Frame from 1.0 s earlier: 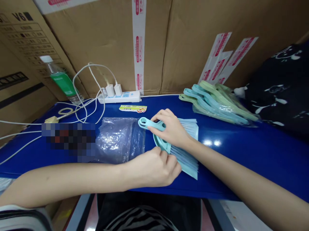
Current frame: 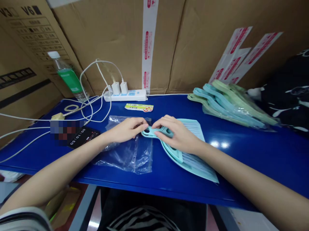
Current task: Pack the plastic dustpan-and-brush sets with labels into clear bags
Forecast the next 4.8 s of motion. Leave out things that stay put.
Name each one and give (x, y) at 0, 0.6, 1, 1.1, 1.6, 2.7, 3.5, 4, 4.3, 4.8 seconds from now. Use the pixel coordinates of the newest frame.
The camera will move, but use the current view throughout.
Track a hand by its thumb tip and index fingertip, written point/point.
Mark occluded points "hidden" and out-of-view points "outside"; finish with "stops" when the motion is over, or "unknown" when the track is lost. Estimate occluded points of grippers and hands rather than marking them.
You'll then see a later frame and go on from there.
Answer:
light blue hand brush: (182, 150) (183, 152) (183, 152) (183, 152) (183, 153) (191, 155) (191, 155) (191, 155) (193, 156) (190, 158)
light blue dustpan: (186, 153) (186, 155) (186, 155) (186, 155) (187, 155) (196, 160) (197, 160) (197, 160) (198, 160) (195, 164)
clear plastic bag: (128, 149) (128, 149) (128, 149) (128, 149) (128, 149) (136, 141) (133, 144) (134, 143) (137, 139) (143, 137)
left hand: (149, 126)/(146, 132) (153, 133)/(151, 135) (153, 134)/(149, 136) (153, 134)/(149, 136) (152, 135)/(148, 137) (156, 180)/(162, 159) (138, 167)/(139, 163) (128, 149)/(135, 158) (144, 148)/(142, 153) (150, 149)/(145, 155)
right hand: (155, 132)/(153, 134) (154, 132)/(151, 130) (154, 132)/(151, 131) (154, 132)/(151, 131) (153, 133)/(149, 133) (161, 132)/(170, 140) (160, 133)/(168, 141) (160, 133)/(169, 141) (161, 133)/(169, 141) (159, 134)/(168, 144)

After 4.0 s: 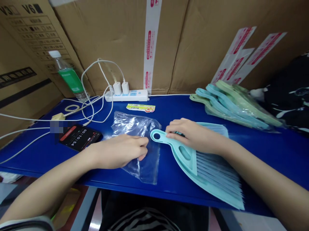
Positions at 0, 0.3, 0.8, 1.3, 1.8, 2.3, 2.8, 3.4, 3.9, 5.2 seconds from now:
light blue hand brush: (196, 157) (198, 157) (195, 160) (195, 161) (192, 162) (189, 161) (184, 158) (183, 154) (181, 151) (171, 149)
light blue dustpan: (202, 162) (203, 163) (201, 166) (199, 167) (196, 169) (193, 169) (188, 165) (187, 161) (185, 158) (177, 157)
clear plastic bag: (137, 144) (140, 140) (146, 138) (147, 139) (148, 139) (148, 139) (147, 137) (147, 136) (146, 134) (147, 149)
left hand: (131, 150)/(138, 160) (147, 149)/(145, 155) (154, 150)/(148, 157) (154, 149)/(149, 156) (155, 148)/(151, 155) (154, 147)/(151, 153) (156, 149)/(153, 155) (156, 143)/(155, 147) (154, 143)/(152, 147) (145, 130)/(147, 132)
right hand: (164, 134)/(172, 142) (164, 134)/(172, 142) (162, 135)/(172, 145) (163, 134)/(170, 142) (162, 134)/(172, 143) (166, 134)/(172, 141) (157, 135)/(166, 141) (179, 131)/(182, 129) (183, 126)/(193, 134) (177, 121)/(179, 127)

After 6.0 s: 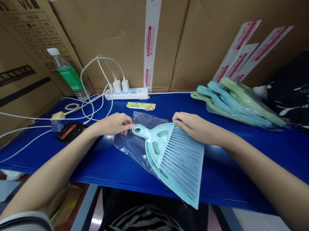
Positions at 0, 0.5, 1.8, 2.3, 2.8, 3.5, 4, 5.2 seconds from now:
light blue hand brush: (167, 146) (160, 143) (157, 129) (154, 128) (146, 130) (145, 135) (145, 136) (150, 133)
light blue dustpan: (172, 154) (164, 150) (160, 133) (157, 131) (149, 134) (147, 140) (148, 140) (151, 137)
clear plastic bag: (146, 145) (146, 146) (151, 134) (158, 135) (157, 139) (155, 148) (156, 152) (158, 152)
left hand: (134, 127)/(128, 133) (127, 125)/(124, 131) (123, 123)/(119, 130) (119, 122)/(117, 130) (116, 118)/(114, 123) (118, 114)/(116, 116) (137, 126)/(135, 128) (148, 137)/(154, 127)
right hand: (172, 119)/(176, 127) (168, 125)/(181, 131) (171, 123)/(171, 105) (173, 124)/(171, 105) (175, 134)/(168, 114) (178, 132)/(183, 135) (177, 131)/(177, 134) (173, 145)/(176, 146)

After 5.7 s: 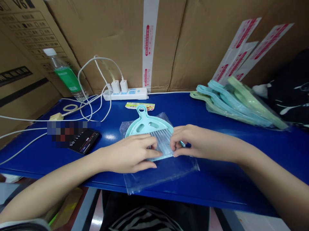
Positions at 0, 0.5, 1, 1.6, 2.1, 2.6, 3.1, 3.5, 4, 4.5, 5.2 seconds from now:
light blue hand brush: (149, 133) (149, 133) (150, 130) (153, 128) (153, 127) (154, 128) (158, 129) stops
light blue dustpan: (151, 137) (150, 137) (151, 135) (153, 133) (153, 132) (154, 133) (159, 133) stops
clear plastic bag: (157, 154) (157, 153) (157, 147) (156, 144) (156, 143) (158, 143) (164, 142) stops
yellow-green paper label: (140, 106) (140, 106) (140, 106) (140, 106) (140, 106) (139, 106) (135, 109) (131, 112) (175, 145) (199, 168) (198, 168)
left hand: (156, 166)/(161, 159) (149, 164)/(154, 167) (143, 157)/(149, 160) (142, 154)/(143, 157) (136, 154)/(140, 157) (122, 110)/(127, 109) unknown
right hand: (172, 155)/(176, 156) (168, 144)/(167, 136) (176, 156)/(172, 141) (175, 151)/(174, 141) (177, 151)/(176, 142) (182, 154)/(178, 141) (189, 132)/(184, 135) (180, 136)/(176, 138) (185, 134)/(183, 141) (183, 135)/(186, 141) (181, 137)/(185, 144)

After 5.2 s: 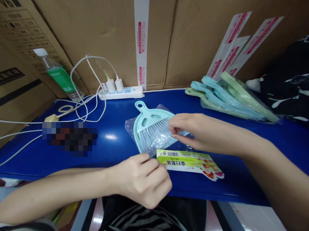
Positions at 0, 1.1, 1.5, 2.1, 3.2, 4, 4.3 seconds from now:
yellow-green paper label: (189, 163) (165, 148) (168, 149) (166, 153) (189, 182) (183, 172) (174, 154)
left hand: (166, 178)/(160, 176) (156, 166)/(152, 173) (155, 169)/(152, 172) (163, 185)/(161, 178) (163, 186)/(157, 178) (162, 177)/(157, 172) (157, 165)/(155, 168)
right hand: (174, 134)/(179, 140) (173, 150)/(183, 144) (189, 143)/(190, 150) (183, 135)/(176, 143) (176, 142)/(175, 144) (176, 131)/(178, 139) (177, 132)/(179, 143)

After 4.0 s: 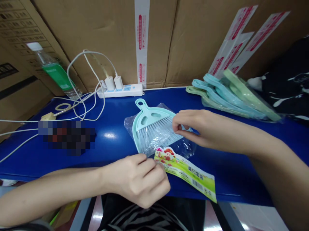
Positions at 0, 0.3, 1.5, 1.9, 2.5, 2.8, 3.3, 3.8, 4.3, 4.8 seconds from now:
yellow-green paper label: (185, 173) (176, 154) (163, 145) (163, 146) (163, 147) (162, 143) (162, 143) (160, 140) (159, 138) (158, 137)
left hand: (163, 177)/(157, 172) (158, 166)/(155, 168) (153, 154)/(148, 165) (153, 155)/(148, 166) (153, 155)/(148, 166) (152, 153)/(150, 161) (150, 152)/(150, 156) (151, 152)/(148, 155) (149, 153)/(150, 151) (154, 154)/(150, 151)
right hand: (178, 130)/(179, 138) (179, 131)/(180, 143) (188, 140)/(179, 138) (194, 140)/(184, 146) (199, 139)/(181, 143) (191, 134)/(181, 143) (192, 132)/(184, 139) (192, 134)/(182, 137) (183, 132)/(176, 133) (185, 132)/(176, 135)

